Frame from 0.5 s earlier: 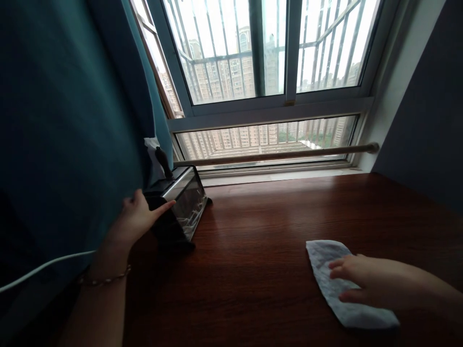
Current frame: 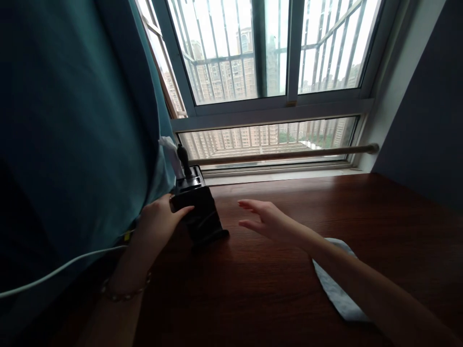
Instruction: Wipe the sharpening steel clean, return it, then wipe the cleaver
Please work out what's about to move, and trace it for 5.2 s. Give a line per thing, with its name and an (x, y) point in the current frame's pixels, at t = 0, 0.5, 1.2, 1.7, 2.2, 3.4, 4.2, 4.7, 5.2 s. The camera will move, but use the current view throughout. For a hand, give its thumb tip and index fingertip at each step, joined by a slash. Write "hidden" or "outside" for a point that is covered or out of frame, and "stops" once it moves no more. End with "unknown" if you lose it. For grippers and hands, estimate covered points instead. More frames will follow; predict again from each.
grey and black cleaning cloth: (340, 281) (340, 281) (340, 281) (340, 281) (344, 273) (321, 243) (322, 241) stops
black knife block: (196, 202) (212, 201) (249, 202) (264, 193) stops
black-handled sharpening steel: (188, 168) (200, 166) (245, 162) (259, 155) (259, 154) (259, 153) (258, 148) (254, 103) (271, 132)
right hand: (239, 226)/(237, 203) (223, 194)/(226, 175) (250, 194)/(260, 187) (263, 186)/(274, 175) (328, 278)/(314, 255) (303, 252)/(296, 236) (302, 252)/(294, 234) (303, 252)/(296, 235) (307, 241)/(300, 243)

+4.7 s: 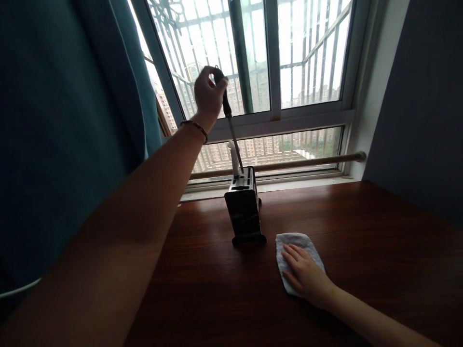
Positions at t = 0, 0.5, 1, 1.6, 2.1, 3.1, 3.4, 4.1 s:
grey and black cleaning cloth: (299, 261) (299, 260) (316, 242) (296, 250) (296, 241) (321, 227) (325, 227) (330, 228)
black-handled sharpening steel: (231, 123) (244, 151) (309, 227) (300, 247) (302, 243) (292, 246) (296, 253) (295, 248)
left hand: (225, 79)/(217, 78) (202, 134)/(197, 138) (274, 233)/(268, 233) (288, 260)/(288, 270) (288, 257)/(290, 264) (283, 252)/(283, 263) (291, 265)/(289, 271) (285, 258)/(282, 268)
right hand: (286, 272)/(281, 252) (288, 260)/(283, 261) (324, 225)/(310, 232) (298, 249)/(298, 244) (301, 238)/(301, 234) (328, 215)/(329, 217) (333, 216)/(335, 217) (336, 216)/(339, 217)

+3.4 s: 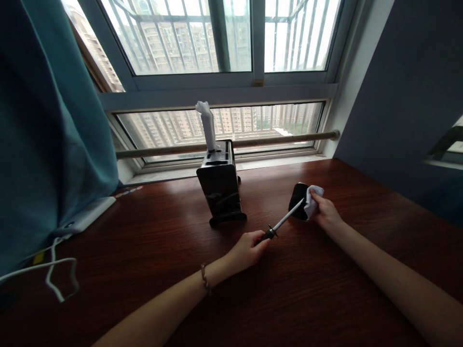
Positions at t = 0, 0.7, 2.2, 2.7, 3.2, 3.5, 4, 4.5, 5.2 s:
grey and black cleaning cloth: (305, 201) (309, 201) (314, 198) (308, 195) (305, 198) (306, 197) (305, 196) (283, 221) (284, 218)
black-handled sharpening steel: (276, 227) (275, 223) (276, 223) (278, 221) (276, 222) (277, 222) (273, 217) (277, 221) (278, 221)
left hand: (272, 240)/(270, 245) (267, 234)/(263, 243) (265, 235)/(263, 245) (264, 235)/(262, 243) (264, 236)/(261, 243) (264, 235)/(262, 243) (262, 231)/(263, 240) (265, 236)/(262, 244) (270, 236)/(267, 245)
right hand: (310, 191)/(312, 192) (312, 191)/(315, 191) (315, 189)/(318, 189) (315, 187)/(310, 187) (313, 189)/(310, 191) (315, 188)/(312, 188) (312, 190)/(311, 188) (286, 217)/(285, 214) (283, 212)/(284, 211)

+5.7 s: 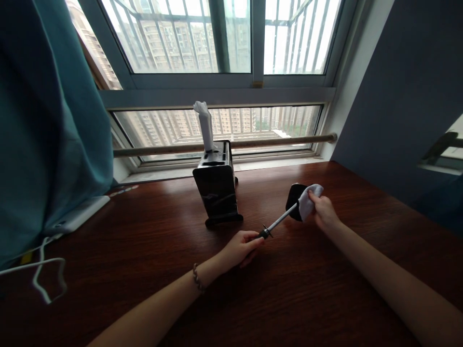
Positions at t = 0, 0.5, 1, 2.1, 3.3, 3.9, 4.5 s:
grey and black cleaning cloth: (303, 201) (304, 205) (307, 204) (300, 203) (284, 219) (279, 227) (275, 237)
black-handled sharpening steel: (276, 224) (269, 223) (276, 229) (265, 224) (269, 226) (272, 228) (274, 232)
left hand: (265, 239)/(265, 244) (256, 232)/(257, 243) (267, 247)/(265, 253) (252, 231)/(254, 244) (258, 243)/(258, 241) (257, 243)/(257, 238) (262, 246)/(260, 252)
right hand: (305, 189)/(308, 195) (307, 192)/(308, 197) (309, 192)/(311, 195) (302, 195)/(305, 195) (284, 211)/(286, 211) (279, 221)/(280, 220) (274, 233)/(274, 229)

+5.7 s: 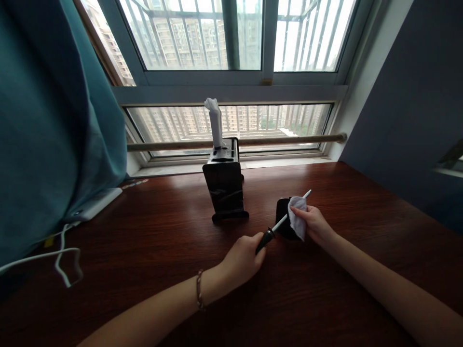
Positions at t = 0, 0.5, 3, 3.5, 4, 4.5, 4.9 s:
grey and black cleaning cloth: (292, 218) (310, 204) (314, 201) (299, 212) (281, 225) (281, 231) (288, 220)
left hand: (265, 248)/(268, 250) (274, 247)/(274, 254) (267, 248)/(266, 254) (270, 244)/(268, 250) (262, 241)/(266, 246) (262, 247)/(267, 244) (271, 241)/(269, 250)
right hand: (290, 209)/(292, 209) (311, 193)/(314, 194) (318, 194)/(313, 195) unknown

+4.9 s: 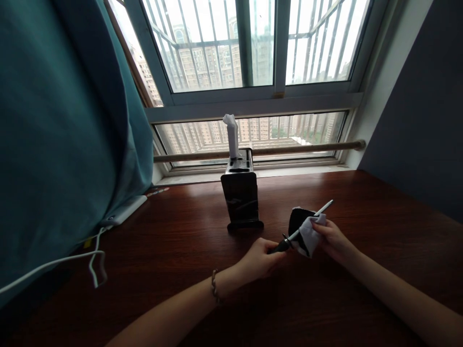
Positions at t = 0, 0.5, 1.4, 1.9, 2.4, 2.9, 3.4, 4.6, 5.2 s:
grey and black cleaning cloth: (306, 231) (324, 217) (328, 213) (326, 215) (324, 213) (316, 222) (306, 233) (302, 238) (303, 238)
left hand: (290, 253)/(288, 263) (282, 257)/(281, 262) (276, 248)/(278, 254) (282, 256)/(280, 260) (276, 250)/(275, 254) (282, 254)/(279, 258) (282, 255)/(276, 260) (281, 252)/(275, 256) (281, 252)/(275, 256)
right hand: (309, 224)/(310, 222) (327, 209)/(329, 206) (332, 206)/(334, 204) stops

